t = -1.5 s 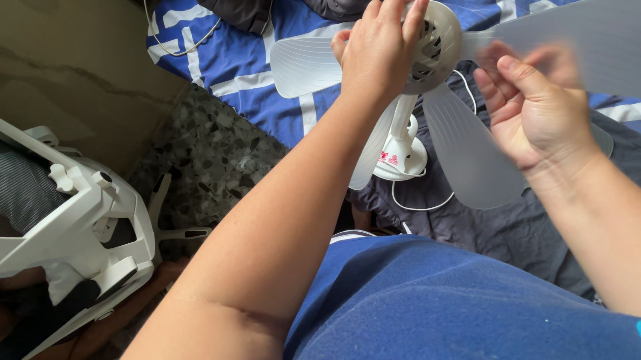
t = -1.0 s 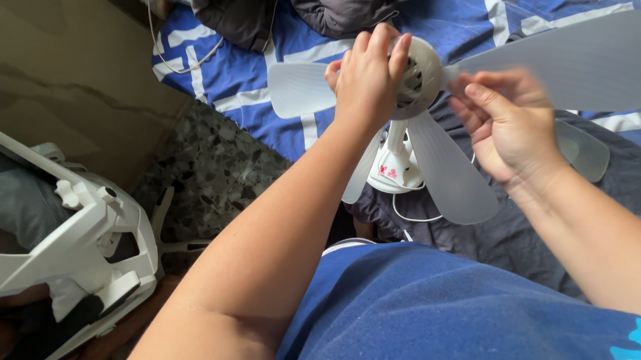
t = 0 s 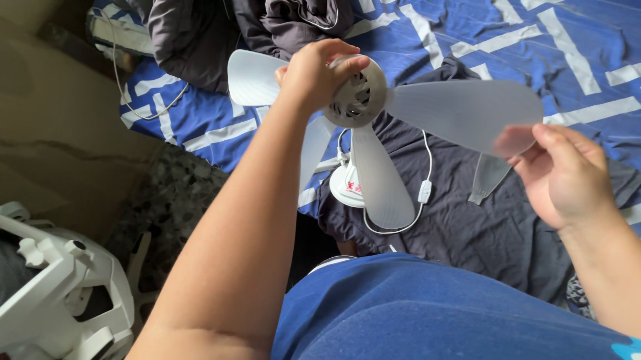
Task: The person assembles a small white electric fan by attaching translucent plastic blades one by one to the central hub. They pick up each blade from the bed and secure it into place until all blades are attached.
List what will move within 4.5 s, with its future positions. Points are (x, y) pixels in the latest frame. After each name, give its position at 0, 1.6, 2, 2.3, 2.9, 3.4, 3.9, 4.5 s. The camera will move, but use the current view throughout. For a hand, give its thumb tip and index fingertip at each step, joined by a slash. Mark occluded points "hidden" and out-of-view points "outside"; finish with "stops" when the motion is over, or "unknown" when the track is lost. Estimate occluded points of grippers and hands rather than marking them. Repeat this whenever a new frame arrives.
small white electric fan: (353, 92) hidden hidden (368, 98) (375, 92) (380, 89) (381, 95) (383, 96)
translucent plastic fan blade: (469, 115) hidden hidden (410, 187) (430, 169) (427, 176) (428, 180) (426, 184)
translucent plastic fan blade: hidden (491, 145) (502, 132) (506, 96) (469, 71) (483, 73) (500, 80) (503, 87)
right hand: (543, 131)/(525, 135) (519, 171)/(515, 171) (533, 155)/(531, 156) (542, 118)/(513, 110) (527, 90)/(496, 94) (483, 87)/(483, 89) (444, 100)/(445, 99) (445, 106)/(444, 106)

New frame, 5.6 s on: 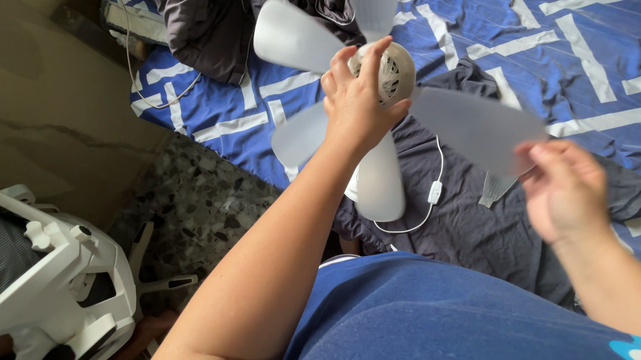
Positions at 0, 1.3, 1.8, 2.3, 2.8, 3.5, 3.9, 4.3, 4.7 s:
small white electric fan: (385, 76) (403, 83) (412, 89) (394, 86) (392, 92) stops
translucent plastic fan blade: (381, 180) (312, 86) (321, 113) (370, 183) (357, 191) (358, 188) stops
translucent plastic fan blade: (481, 125) (358, 168) (398, 169) (472, 165) (457, 180) (454, 179) (453, 179) (465, 170) (463, 173)
translucent plastic fan blade: (499, 184) (499, 184) (510, 164) outside (555, 46) (531, 41) (537, 38) (543, 47) (531, 43)
left hand: (403, 110)/(387, 40) (390, 129)/(429, 73) (394, 133)/(437, 66) (392, 135)/(393, 45) (386, 144)/(392, 53) (388, 145)/(397, 55) (386, 143)/(396, 53) (387, 139)/(387, 48) (387, 141)/(386, 53)
right hand: (537, 154)/(538, 155) (481, 203)/(486, 207) (474, 199)/(477, 199) (503, 122)/(491, 119) (497, 84)/(487, 78) (485, 67)/(475, 63) (487, 70)/(477, 67) (482, 82)/(475, 78) (481, 71)/(472, 67)

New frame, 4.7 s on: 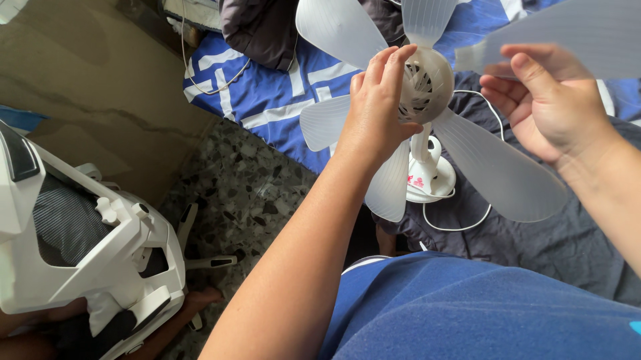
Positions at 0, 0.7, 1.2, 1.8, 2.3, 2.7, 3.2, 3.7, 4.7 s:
small white electric fan: (421, 86) (422, 87) (417, 91) (419, 80) (579, 96) (621, 126) (558, 120) (594, 135) (539, 109)
translucent plastic fan blade: (391, 187) (386, 186) (376, 186) (374, 178) (479, 217) (511, 221) (504, 215) (515, 229) (474, 201)
translucent plastic fan blade: (501, 170) (492, 172) (479, 178) (474, 174) outside outside outside outside (622, 221)
translucent plastic fan blade: (566, 40) (558, 44) (560, 52) (578, 54) outside outside outside outside outside
left hand: (417, 138)/(413, 47) (412, 139)/(417, 48) (407, 141)/(418, 50) (415, 132)/(427, 29) (548, 152)/(604, 36) (575, 180)/(640, 80) (436, 139)/(426, 122) (424, 133)/(435, 122) (384, 121)/(386, 113)
right hand: (522, 57)/(512, 54) (503, 74)/(496, 72) (489, 86)/(482, 84) (471, 164)/(450, 120) outside/(625, 156) outside outside outside outside

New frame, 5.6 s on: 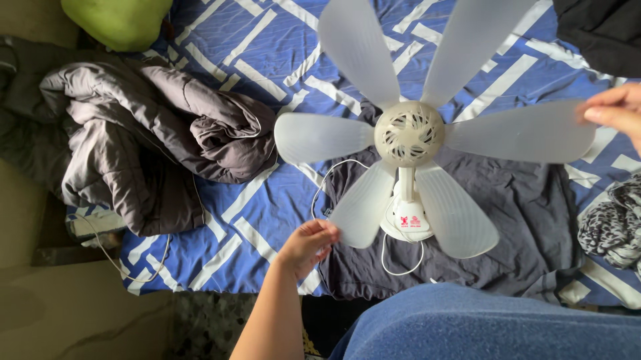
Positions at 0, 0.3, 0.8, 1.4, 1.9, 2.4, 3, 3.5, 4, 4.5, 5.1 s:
small white electric fan: (409, 134) (396, 151) (394, 174) (394, 174) (388, 169) (377, 161) (392, 143) stops
translucent plastic fan blade: (456, 212) (486, 207) (499, 205) (490, 208) (449, 229) (393, 237) (358, 217) (371, 218) (371, 219) (373, 220) (388, 219)
translucent plastic fan blade: (521, 133) (517, 96) (494, 94) (497, 105) (497, 152) (471, 202) (448, 219) (462, 209) (460, 209) (464, 208) (475, 191)
translucent plastic fan blade: (471, 42) (408, 55) (360, 70) (373, 73) (428, 65) (474, 91) (510, 130) (513, 111) (513, 111) (513, 106) (501, 86)
left hand: (335, 231)/(333, 231) (373, 263)/(369, 261) (405, 279)/(403, 278) (391, 270)/(390, 270) (335, 255)/(331, 252) (283, 212)/(278, 200) (269, 146)/(270, 129) (273, 157)/(272, 142) (272, 159)/(272, 145) (274, 163)/(274, 149) (280, 184)/(279, 173)
right hand: (591, 112)/(587, 110) (575, 51)/(568, 47) (538, 38)/(526, 36) (551, 57)/(540, 54) (579, 132)/(569, 126) (538, 219)/(535, 211) (493, 252)/(491, 242) (515, 236)/(506, 225) (516, 235)/(507, 224) (519, 232)/(511, 222) (526, 198)/(519, 192)

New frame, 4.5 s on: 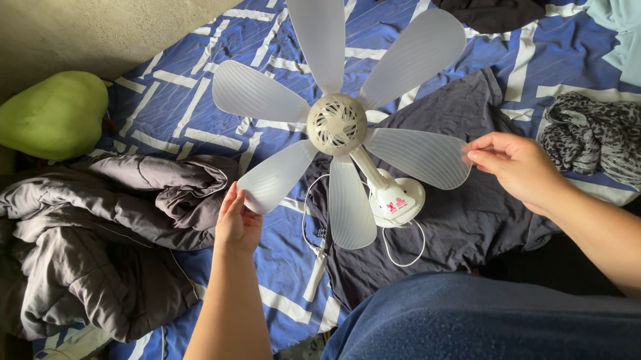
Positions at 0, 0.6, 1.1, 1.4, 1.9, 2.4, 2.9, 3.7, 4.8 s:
small white electric fan: (337, 124) (336, 125) (322, 128) (319, 136) (317, 139) (317, 139) (316, 117) (335, 124) (337, 143)
translucent plastic fan blade: (352, 204) (365, 199) (388, 178) (402, 160) (408, 135) (407, 134) (394, 146) (347, 205) (320, 219)
translucent plastic fan blade: (422, 157) (424, 140) (403, 96) (388, 72) (360, 54) (355, 53) (386, 57) (419, 154) (399, 200)
translucent plastic fan blade: (416, 57) (400, 47) (339, 43) (307, 64) (286, 83) (283, 86) (311, 53) (408, 60) (429, 108)
left hand: (241, 193)/(237, 181) (255, 213)/(250, 203) (295, 246)/(286, 242) (334, 253)/(326, 253) (367, 244)/(361, 246) (370, 242)/(363, 244) (322, 240)/(309, 238) (247, 201)/(233, 186) (235, 183)/(224, 164)
right hand: (474, 155)/(464, 151) (465, 126)/(457, 124) (433, 64)/(425, 65) (406, 32)/(400, 35) (368, 6)/(366, 8) (361, 6)/(358, 11) (404, 17)/(399, 18) (457, 151)/(452, 151) (440, 217)/(438, 216)

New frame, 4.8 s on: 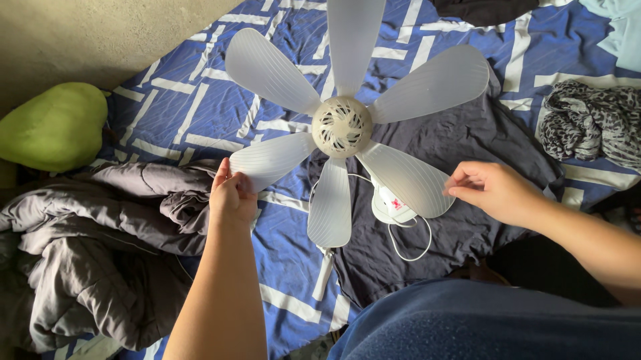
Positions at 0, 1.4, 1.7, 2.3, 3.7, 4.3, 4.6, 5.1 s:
small white electric fan: (342, 127) (324, 120) (323, 120) (332, 113) (341, 112) stops
translucent plastic fan blade: (330, 205) (392, 168) (393, 165) (367, 184) (326, 193) (324, 196) (321, 195) (310, 189)
translucent plastic fan blade: (409, 180) (402, 85) (401, 83) (419, 120) (405, 164) (403, 168) (399, 171) (390, 176)
translucent plastic fan blade: (434, 84) (335, 36) (332, 34) (385, 30) (424, 74) (423, 80) (422, 83) (426, 96)
left hand: (240, 176)/(227, 158) (307, 241)/(295, 236) (310, 243)/(298, 237) (262, 210)/(257, 201) (231, 161)/(222, 148) (231, 161)/(221, 155) (231, 162)/(223, 162) (260, 142)/(221, 148)
right hand: (451, 193)/(450, 193) (419, 51)/(411, 56) (416, 47)/(408, 53) (451, 98)/(442, 99) (442, 169)/(436, 167) (439, 175)/(435, 175) (436, 178)/(431, 177) (425, 191)/(423, 188)

